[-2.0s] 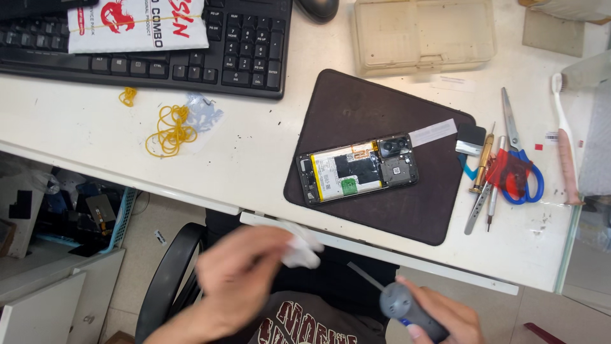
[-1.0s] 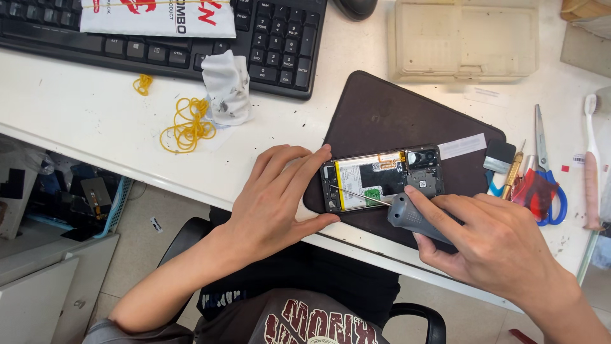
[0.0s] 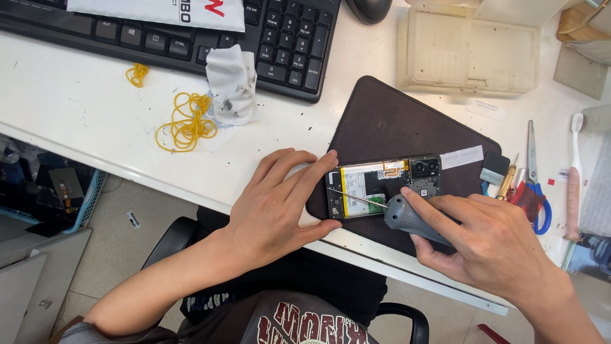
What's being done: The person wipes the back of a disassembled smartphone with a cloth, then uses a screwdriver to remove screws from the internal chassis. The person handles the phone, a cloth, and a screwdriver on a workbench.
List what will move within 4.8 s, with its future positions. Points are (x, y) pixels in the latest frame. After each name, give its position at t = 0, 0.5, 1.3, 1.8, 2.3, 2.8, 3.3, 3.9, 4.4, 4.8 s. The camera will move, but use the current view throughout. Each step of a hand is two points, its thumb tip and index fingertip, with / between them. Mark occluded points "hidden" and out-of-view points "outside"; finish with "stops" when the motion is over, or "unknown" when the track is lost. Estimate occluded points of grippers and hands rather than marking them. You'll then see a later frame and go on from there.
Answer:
gray electric screwdriver: (412, 219) (414, 220) (412, 215) (412, 213) (424, 206) (456, 237) (442, 285) (435, 292) (438, 295) (446, 292)
disassembled smartphone: (384, 186) (384, 187) (382, 188) (383, 189) (384, 189) (386, 195) (396, 205) stops
left hand: (335, 227)/(330, 153) (335, 227)/(330, 154) (335, 229)/(328, 155) (335, 230)/(327, 155) (333, 227)/(326, 151) (341, 240)/(349, 186) (363, 253)/(362, 203) stops
right hand: (417, 240)/(403, 191) (417, 242)/(403, 192) (414, 238)/(401, 188) (416, 235)/(403, 186) (427, 225)/(420, 176) (459, 257)/(464, 206) (452, 308)/(458, 256) (441, 313)/(448, 263) (450, 319)/(453, 267) (460, 319)/(462, 266)

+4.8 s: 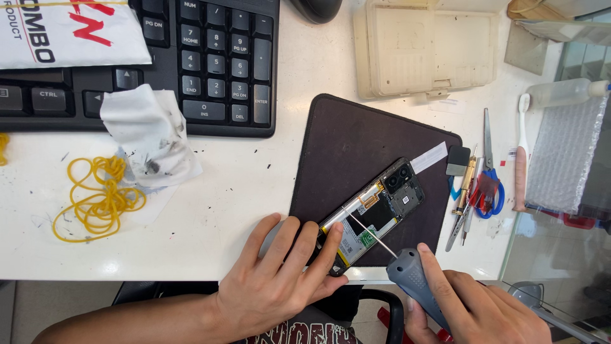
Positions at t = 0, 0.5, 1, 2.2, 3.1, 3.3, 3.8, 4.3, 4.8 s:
gray electric screwdriver: (413, 279) (414, 281) (410, 287) (407, 291) (406, 290) (412, 284) (424, 270) (429, 272) (431, 268)
left hand: (344, 285)/(335, 233) (343, 284)/(334, 231) (345, 287)/(336, 233) (345, 289)/(338, 237) (344, 287)/(311, 245) (343, 285)/(316, 244) (341, 283)/(322, 237) stops
right hand: (428, 302)/(425, 253) (430, 307)/(428, 255) (421, 310)/(422, 260) (419, 317)/(421, 267) (419, 318)/(419, 265) (423, 309)/(424, 254) (431, 298)/(435, 238) (435, 299)/(442, 240) (437, 294)/(442, 237)

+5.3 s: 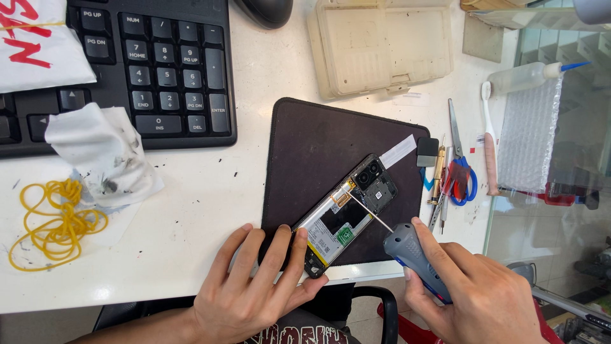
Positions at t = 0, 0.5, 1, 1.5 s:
right hand: (414, 278)/(416, 223) (411, 277)/(412, 220) (412, 263)/(421, 211) (406, 273)/(405, 215)

